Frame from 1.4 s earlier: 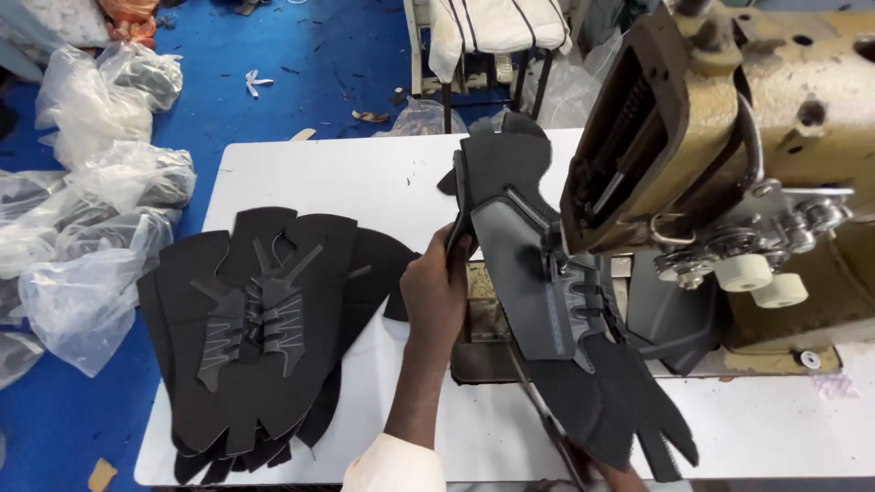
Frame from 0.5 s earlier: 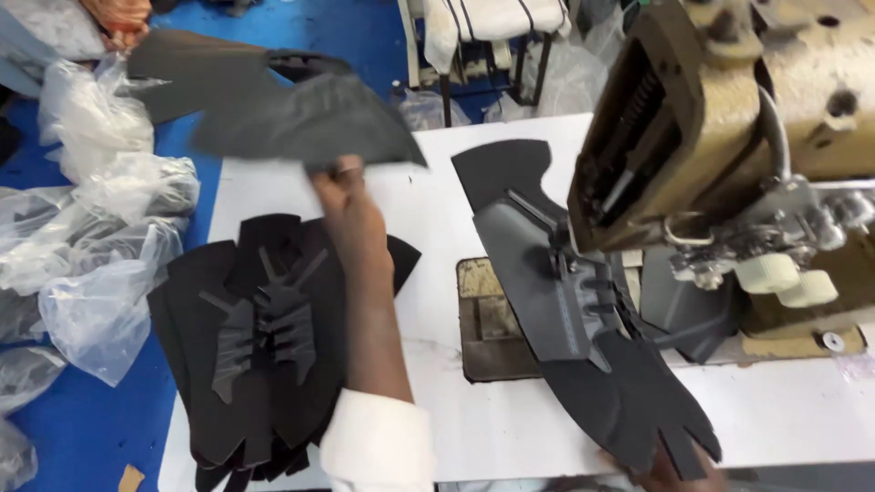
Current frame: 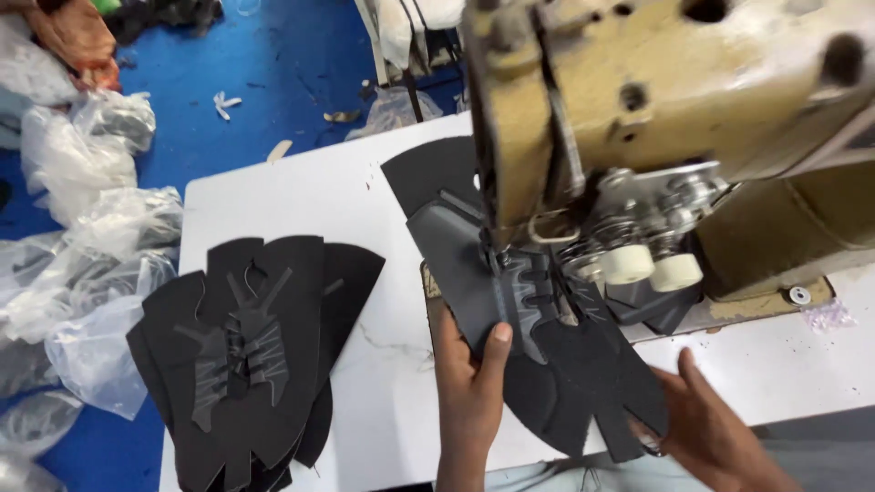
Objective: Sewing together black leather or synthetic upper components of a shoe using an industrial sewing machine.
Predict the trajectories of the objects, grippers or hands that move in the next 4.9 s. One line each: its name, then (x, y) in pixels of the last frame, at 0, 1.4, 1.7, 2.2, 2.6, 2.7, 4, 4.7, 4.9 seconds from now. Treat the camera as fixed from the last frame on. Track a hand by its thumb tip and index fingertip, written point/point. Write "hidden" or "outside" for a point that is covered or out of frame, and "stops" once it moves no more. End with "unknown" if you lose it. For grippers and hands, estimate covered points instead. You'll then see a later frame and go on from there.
black shoe upper: (530, 303) (520, 294) (508, 288) (487, 290) (433, 206) (446, 195) (432, 237) stops
black shoe upper: (235, 362) (235, 362) (235, 362) (235, 362) (235, 362) (235, 362) (233, 339) (377, 417) (453, 439)
dark grey side panel: (643, 303) (643, 303) (643, 303) (643, 303) (643, 303) (643, 303) (643, 303) (582, 275) (560, 285)
black-handled metal scissors: (645, 440) (645, 440) (645, 440) (645, 440) (645, 440) (594, 366) (646, 342) (636, 358) (636, 358)
left hand: (503, 323)/(472, 290) (467, 274)/(465, 239) (462, 262)/(465, 228) (463, 253)/(447, 209) (442, 241)/(414, 211) (452, 232)/(431, 199) (343, 333)/(297, 295) outside/(397, 433) outside/(444, 469)
right hand: (665, 376)/(627, 374) (606, 350)/(614, 354) (598, 335)/(602, 330) (601, 307)/(612, 279) (622, 273)/(600, 284) (606, 369)/(604, 322) (671, 373)/(659, 334) (604, 275)/(613, 238) (599, 289)/(612, 250)

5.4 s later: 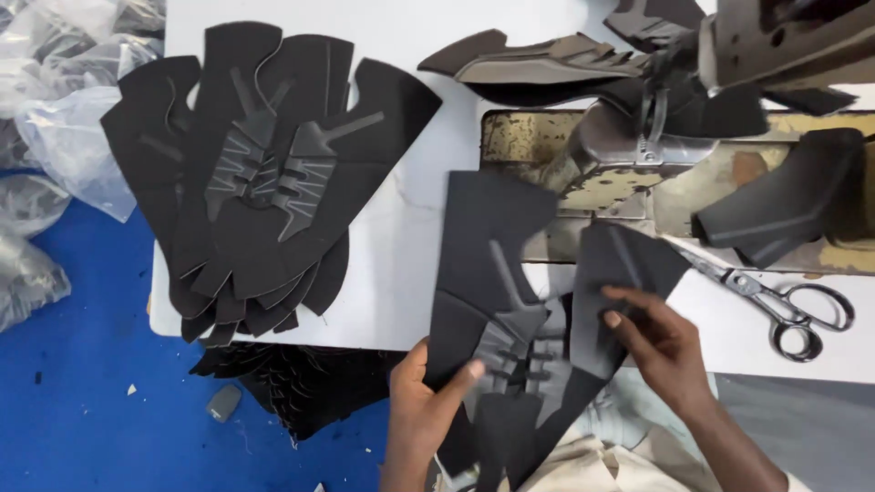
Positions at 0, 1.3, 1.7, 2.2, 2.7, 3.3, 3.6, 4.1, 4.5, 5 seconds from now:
black shoe upper: (520, 348) (510, 346) (532, 336) (530, 343) (519, 339) (566, 367) (615, 391) (569, 284) (546, 250) (562, 213)
dark grey side panel: (608, 294) (462, 284) (472, 287) (475, 294) (471, 292) (549, 345) (596, 359) (598, 222) (594, 195) (621, 160)
left hand: (478, 362)/(463, 338) (461, 333)/(457, 305) (471, 343)/(470, 318) (473, 344)/(472, 317) (454, 294)/(447, 298) (515, 341)/(495, 330) (575, 351)/(557, 334) (636, 221)/(658, 183) (623, 183)/(643, 162) (630, 147)/(648, 133)
right hand: (612, 317)/(608, 294) (498, 288)/(495, 254) (527, 274)/(557, 196) (511, 286)/(550, 200) (508, 306)/(547, 230) (624, 321)/(640, 240) (648, 343)/(631, 312) (686, 236)/(674, 196) (695, 243)/(663, 185) (714, 247)/(720, 152)

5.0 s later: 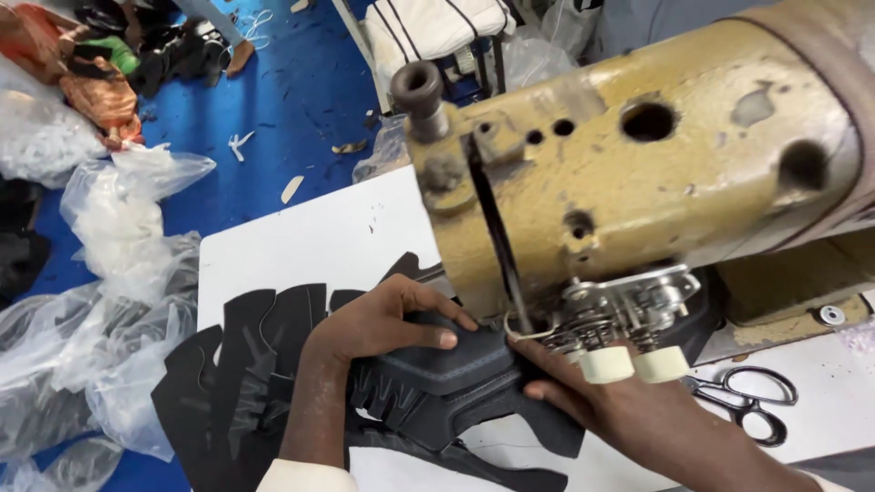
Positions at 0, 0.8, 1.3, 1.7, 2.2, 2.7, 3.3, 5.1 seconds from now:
black shoe upper: (417, 271) (417, 271) (417, 271) (417, 271) (417, 271) (417, 271) (417, 271) (381, 274)
black shoe upper: (424, 403) (446, 407) (534, 411) (525, 413) (519, 424) (506, 405) (527, 390) (521, 336)
dark grey side panel: (444, 358) (443, 359) (491, 367) (484, 367) (471, 362) (460, 357) (458, 342) (461, 334)
left hand: (452, 345)/(468, 327) (442, 341)/(451, 317) (469, 347)/(460, 329) (466, 340)/(455, 321) (466, 395)/(457, 357) (453, 368)/(445, 336) (470, 377)/(446, 334) (399, 294)/(383, 270)
right hand: (534, 399)/(508, 333) (555, 396)/(517, 332) (580, 319)/(562, 278) (584, 325)/(568, 310) (548, 400)/(540, 356) (548, 380)/(542, 363) (578, 331)/(562, 305) unknown

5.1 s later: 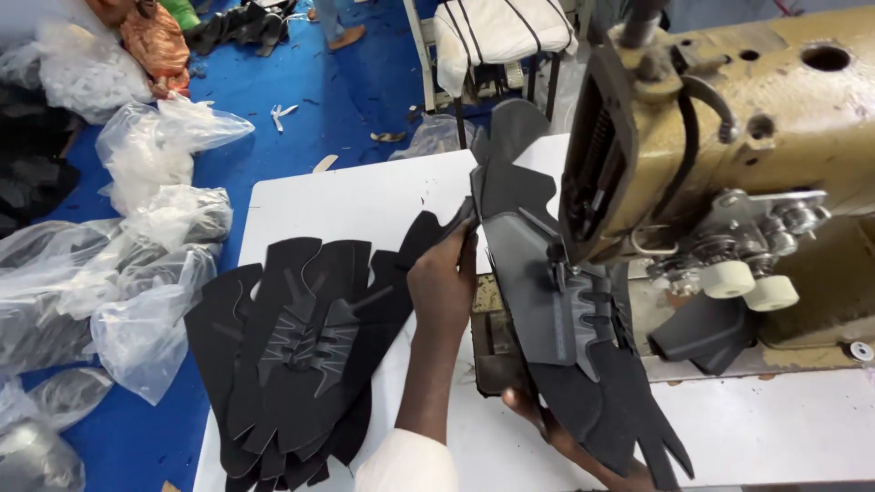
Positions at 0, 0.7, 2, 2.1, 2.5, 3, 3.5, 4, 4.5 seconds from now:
black shoe upper: (465, 219) (370, 130) hidden hidden hidden hidden hidden hidden hidden
black shoe upper: (574, 307) (574, 307) (594, 352) (591, 353) (579, 332) (564, 321) (541, 314) (503, 227) (508, 219)
dark grey side panel: (530, 287) (530, 287) (519, 287) (518, 284) (511, 260) (510, 233) (499, 228) (471, 227) (471, 222)
black-handled metal scissors: hidden (528, 373) (678, 398) (699, 401) (699, 401) (699, 401) (699, 401) (649, 390) (703, 406)
left hand: (476, 243)/(466, 217) (398, 206)/(407, 216) (553, 340)/(498, 304) (550, 338)/(498, 302) (540, 312)/(502, 270) (541, 278)/(540, 246) (535, 273)/(539, 253) (534, 258)/(540, 243) (539, 257)/(545, 240)

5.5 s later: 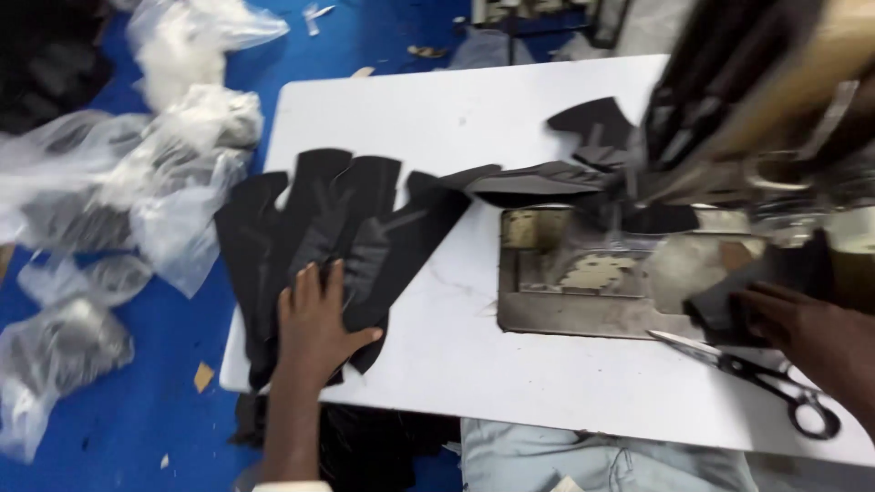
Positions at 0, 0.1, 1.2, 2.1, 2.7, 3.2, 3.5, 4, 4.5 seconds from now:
black shoe upper: (339, 267) (339, 266) (483, 394) (488, 462) (478, 449) (486, 407) (498, 417) (490, 416) (477, 426)
dark grey side panel: (752, 294) (757, 292) (638, 356) (489, 382) (429, 376) (445, 369) (451, 373) (450, 370) (435, 387)
left hand: (377, 330)/(332, 260) (376, 326)/(335, 261) (471, 433)/(426, 395) (422, 414)/(437, 430) (432, 415)/(446, 422) (447, 423)/(454, 407) (453, 425)/(461, 410) (450, 415)/(450, 396) (429, 391)/(422, 388)
right hand: (757, 328)/(742, 295) (761, 321)/(745, 296) (648, 415)/(664, 372) (527, 410)/(523, 366) (456, 413)/(450, 369) (517, 338)/(528, 281) (495, 369)/(514, 296) (489, 377)/(516, 299) (486, 401)/(529, 317)

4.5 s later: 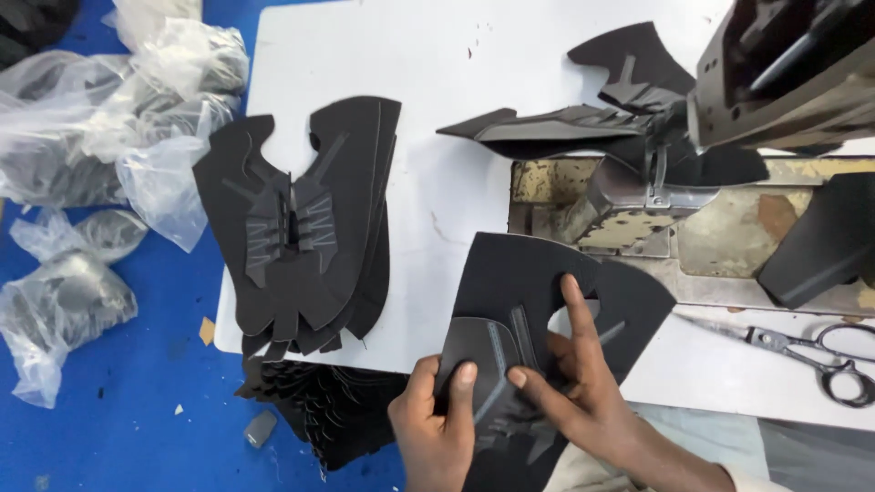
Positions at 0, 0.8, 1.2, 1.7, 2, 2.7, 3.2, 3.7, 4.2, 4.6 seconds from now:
black shoe upper: (526, 407) (594, 421) (634, 454) (598, 420) (575, 318) (553, 268) (556, 249) (603, 319) (646, 332) (652, 316)
dark grey side panel: (479, 366) (559, 398) (629, 412) (614, 367) (619, 256) (598, 227) (590, 209) (600, 255) (609, 262) (623, 248)
black-handled metal scissors: (793, 348) (800, 342) outside stops
left hand: (465, 366)/(456, 362) (526, 394)/(504, 387) (596, 397)/(570, 383) (603, 365)/(617, 320) (628, 254)/(644, 239) (615, 208)/(633, 200) (610, 196)/(629, 182) (612, 232)/(609, 212) (627, 216)/(613, 202) (632, 210)/(614, 186)
right hand: (526, 375)/(574, 284) (762, 352)/(789, 304) (672, 378)/(671, 316) (677, 359)/(669, 310) (716, 283)/(712, 250) (685, 303)/(667, 229) (671, 314)/(687, 228) (790, 282)/(739, 243) (715, 308)/(702, 266) (713, 309)/(718, 264)

